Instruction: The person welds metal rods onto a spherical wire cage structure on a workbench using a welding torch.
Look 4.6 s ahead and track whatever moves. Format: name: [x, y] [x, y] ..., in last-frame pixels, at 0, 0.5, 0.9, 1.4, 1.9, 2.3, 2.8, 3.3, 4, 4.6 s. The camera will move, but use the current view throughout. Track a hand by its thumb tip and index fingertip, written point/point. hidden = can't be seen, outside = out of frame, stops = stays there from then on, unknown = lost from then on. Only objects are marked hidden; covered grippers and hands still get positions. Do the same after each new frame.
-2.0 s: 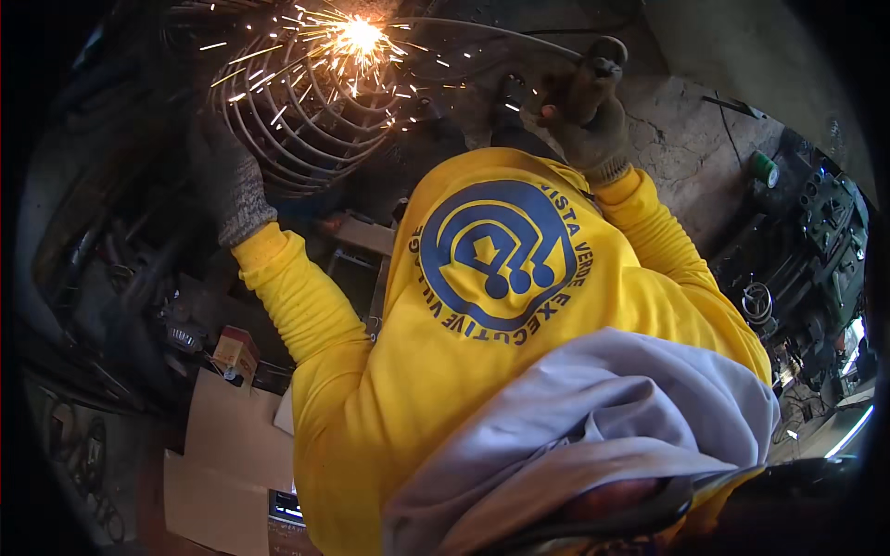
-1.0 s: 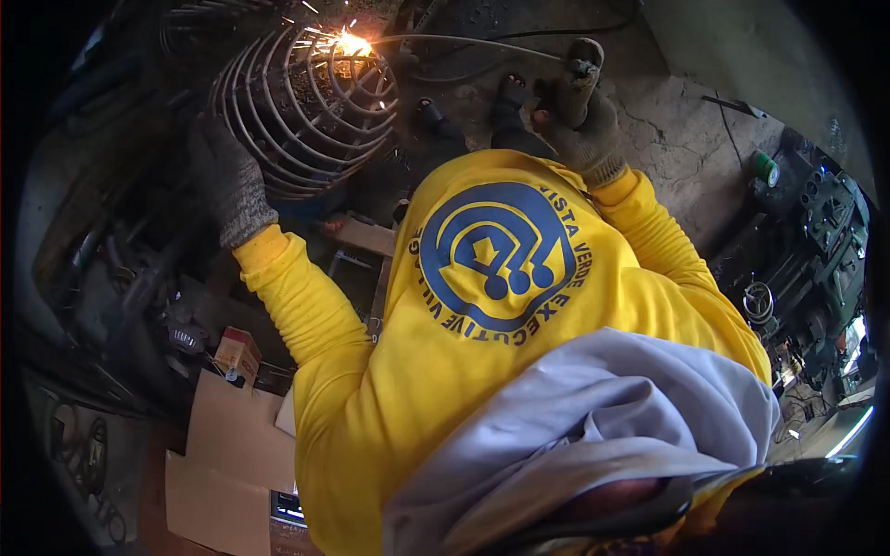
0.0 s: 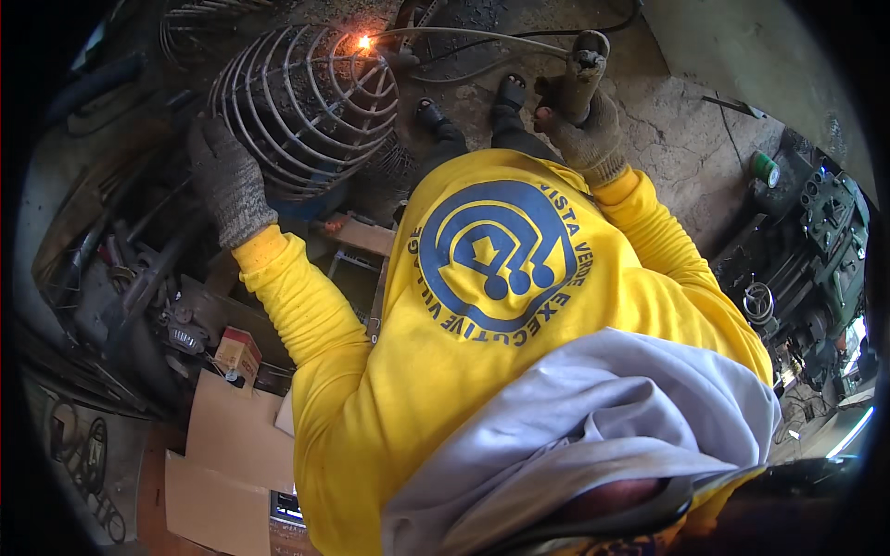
spherical wire cage: [303, 110] [303, 110] [296, 119] [302, 113] [299, 115] [297, 116] [301, 120] [303, 134] stops
welding electrode holder with rod: [583, 75] [579, 76] [577, 76] [588, 78] [575, 81] [580, 81] [579, 82] [569, 97] [561, 101] [581, 104]
left hand: [212, 116]/[204, 115] [212, 119]/[209, 112] [223, 121]/[210, 110] [223, 124]/[209, 114] [210, 120]/[202, 119] [205, 122]/[198, 117] [230, 128]/[208, 124] [236, 129]/[204, 132] [236, 127]/[203, 134] [238, 127]/[220, 115]
right hand: [538, 114]/[544, 82] [535, 117]/[541, 86] [534, 112]/[540, 82] [539, 115]/[545, 88] [530, 121]/[536, 90] [534, 119]/[540, 87] [533, 119]/[539, 88] [524, 128]/[533, 97] [517, 131]/[525, 101] [525, 123]/[531, 99]

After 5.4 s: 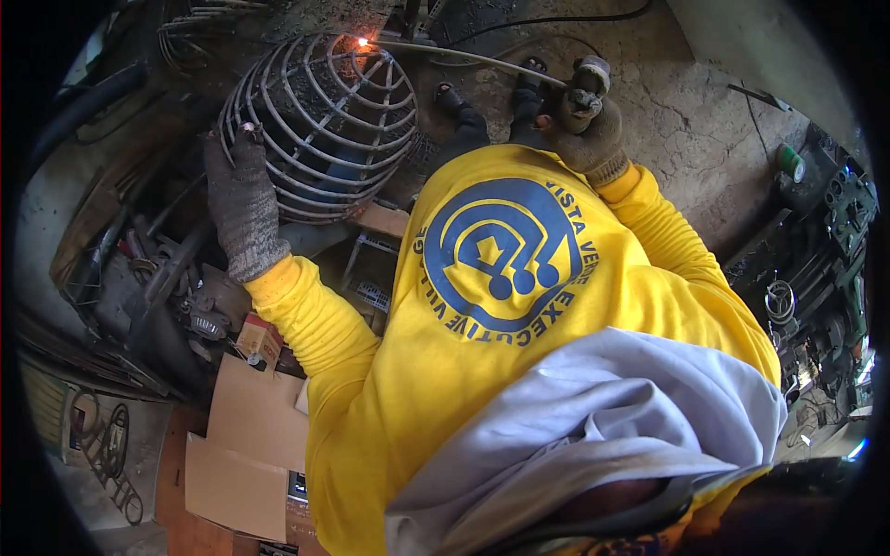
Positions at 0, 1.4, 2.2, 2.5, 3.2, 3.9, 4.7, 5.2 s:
spherical wire cage: hidden [318, 127] [317, 128] [317, 127] [320, 119] [324, 117] [339, 103] [349, 101]
welding electrode holder with rod: [584, 96] [585, 52] [581, 108] [579, 46] [588, 49] [618, 67] [591, 70] [605, 89]
right hand: [538, 124]/[547, 94] [547, 102]/[545, 82] [547, 120]/[547, 94] [548, 102]/[545, 81] [553, 100]/[551, 80] [583, 99]/[581, 74] [549, 98]/[554, 74] [558, 120]/[565, 85]

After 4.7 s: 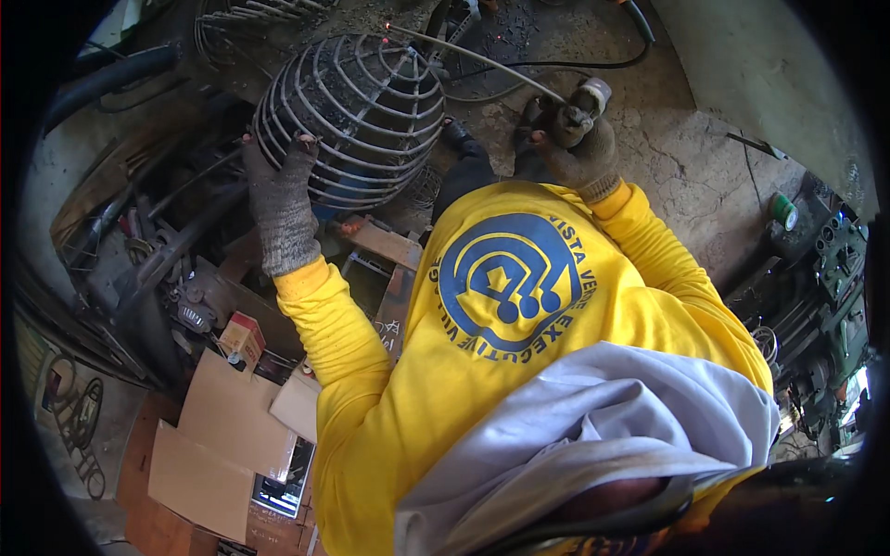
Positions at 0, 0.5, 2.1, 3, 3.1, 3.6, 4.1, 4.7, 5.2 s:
welding electrode holder with rod: [580, 113] [592, 131] [608, 133] [594, 132] [591, 130] [598, 126] [612, 124] [598, 126] [596, 125]
left hand: [311, 133]/[251, 136] [316, 138]/[259, 139] [325, 146]/[273, 128] [330, 149]/[266, 136] [323, 146]/[266, 141] [318, 148]/[274, 131] [322, 140]/[285, 122] [326, 142]/[269, 133] [324, 142]/[266, 139]
right hand: [539, 137]/[546, 115] [545, 159]/[555, 125] [556, 152]/[567, 128] [546, 159]/[557, 126] [546, 161]/[555, 128] [554, 155]/[556, 119] [560, 145]/[569, 112] [552, 152]/[560, 124] [550, 157]/[556, 128]

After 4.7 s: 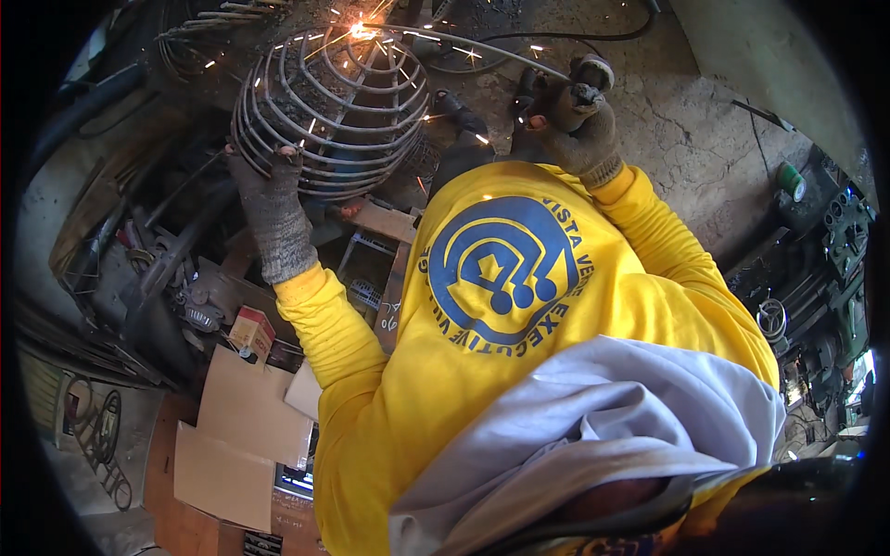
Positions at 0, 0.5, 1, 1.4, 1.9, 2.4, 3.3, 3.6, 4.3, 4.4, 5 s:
spherical wire cage: [331, 113] [331, 113] [331, 115] [332, 113] [332, 112] [332, 112] [333, 110] [330, 108] [310, 100] [313, 100] [317, 105]
welding electrode holder with rod: [581, 95] [578, 94] [573, 93] [596, 94] [580, 97] [577, 97] [583, 93] [602, 88] [616, 103] [611, 104] [605, 104]
left hand: [290, 143]/[237, 139] [289, 143]/[235, 145] [288, 143]/[237, 141] [292, 140]/[239, 132] [291, 141]/[236, 142] [297, 147]/[234, 142] [290, 139]/[248, 127] [291, 142]/[237, 131] [297, 140]/[209, 140] [297, 140]/[211, 138] [297, 143]/[221, 131]
right hand: [532, 126]/[539, 95] [530, 131]/[535, 100] [526, 126]/[532, 92] [537, 120]/[546, 90] [529, 131]/[537, 93] [528, 134]/[532, 95] [535, 120]/[541, 83] [541, 117]/[552, 79] [559, 132]/[569, 96] [556, 134]/[565, 103] [553, 134]/[560, 106]

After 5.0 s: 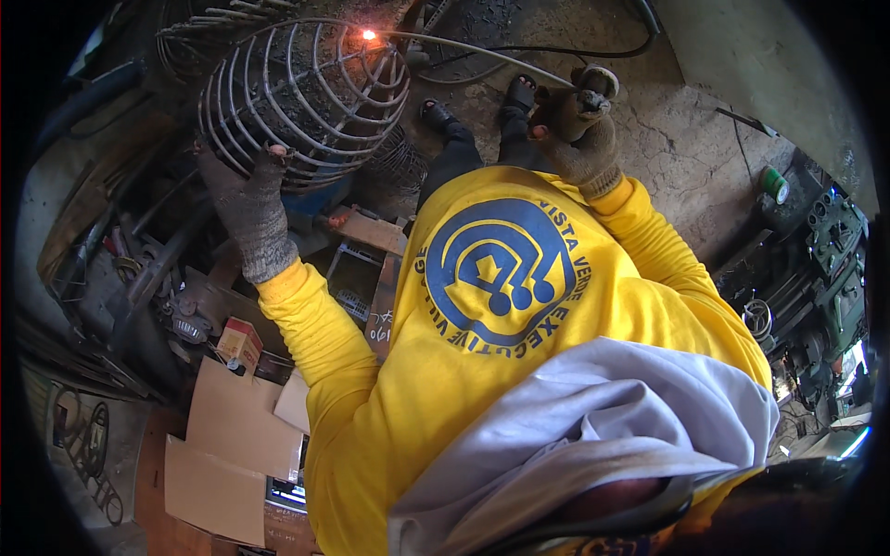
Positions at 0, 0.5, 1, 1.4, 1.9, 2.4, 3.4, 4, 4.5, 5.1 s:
spherical wire cage: [303, 104] [301, 104] [304, 104] [304, 103] [304, 104] [303, 107] [324, 117] [323, 118] [319, 127] [331, 118]
left hand: [282, 141]/[208, 130] [281, 153]/[215, 134] [287, 136]/[225, 117] [283, 138]/[220, 127] [284, 141]/[212, 131] [279, 158]/[234, 138] [282, 143]/[242, 115] [271, 132]/[234, 118] [264, 149]/[243, 138] [280, 136]/[251, 112]

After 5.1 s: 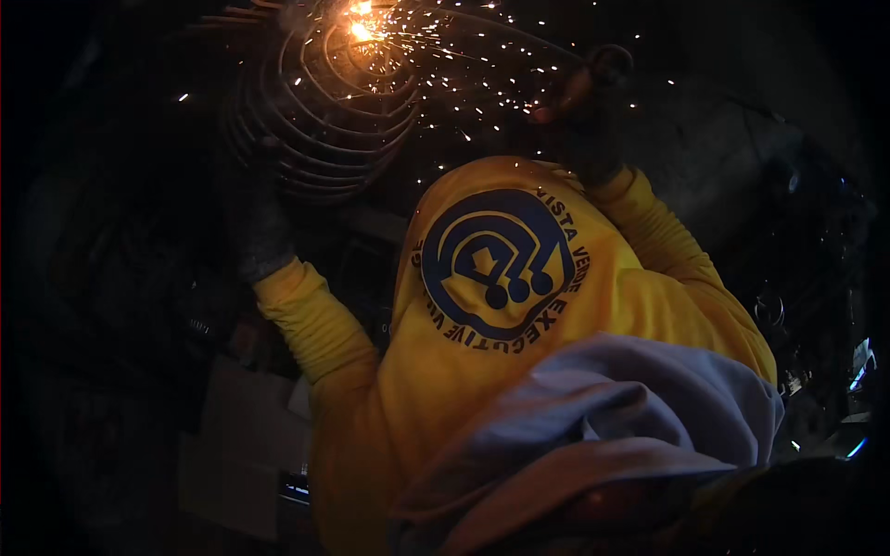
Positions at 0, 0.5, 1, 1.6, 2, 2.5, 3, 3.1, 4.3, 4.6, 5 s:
spherical wire cage: [321, 114] [324, 110] [328, 111] [282, 117] [271, 130] [283, 124] [308, 109] [308, 103] [318, 73] [336, 65] [327, 68]
welding electrode holder with rod: [591, 81] [601, 80] [627, 86] [613, 73] [606, 74] [608, 76] [606, 80] [605, 82] [601, 102] [611, 123] [607, 117]
left hand: [271, 135]/[243, 113] [287, 134]/[235, 110] [272, 137]/[243, 131] [226, 190]/[184, 154] [220, 210]/[189, 162] [242, 186]/[184, 171] [262, 134]/[216, 131] [265, 126]/[218, 123] [262, 70]/[223, 65] [284, 57]/[235, 49] [290, 65]/[226, 60]
right hand: [535, 119]/[540, 86] [544, 114]/[557, 81] [575, 111]/[583, 90] [575, 94]/[582, 73] [573, 96]/[579, 71] [570, 103]/[579, 78] [560, 110]/[571, 84] [553, 113]/[567, 85] [543, 131]/[556, 95] [558, 138]/[575, 110] [554, 138]/[570, 108]

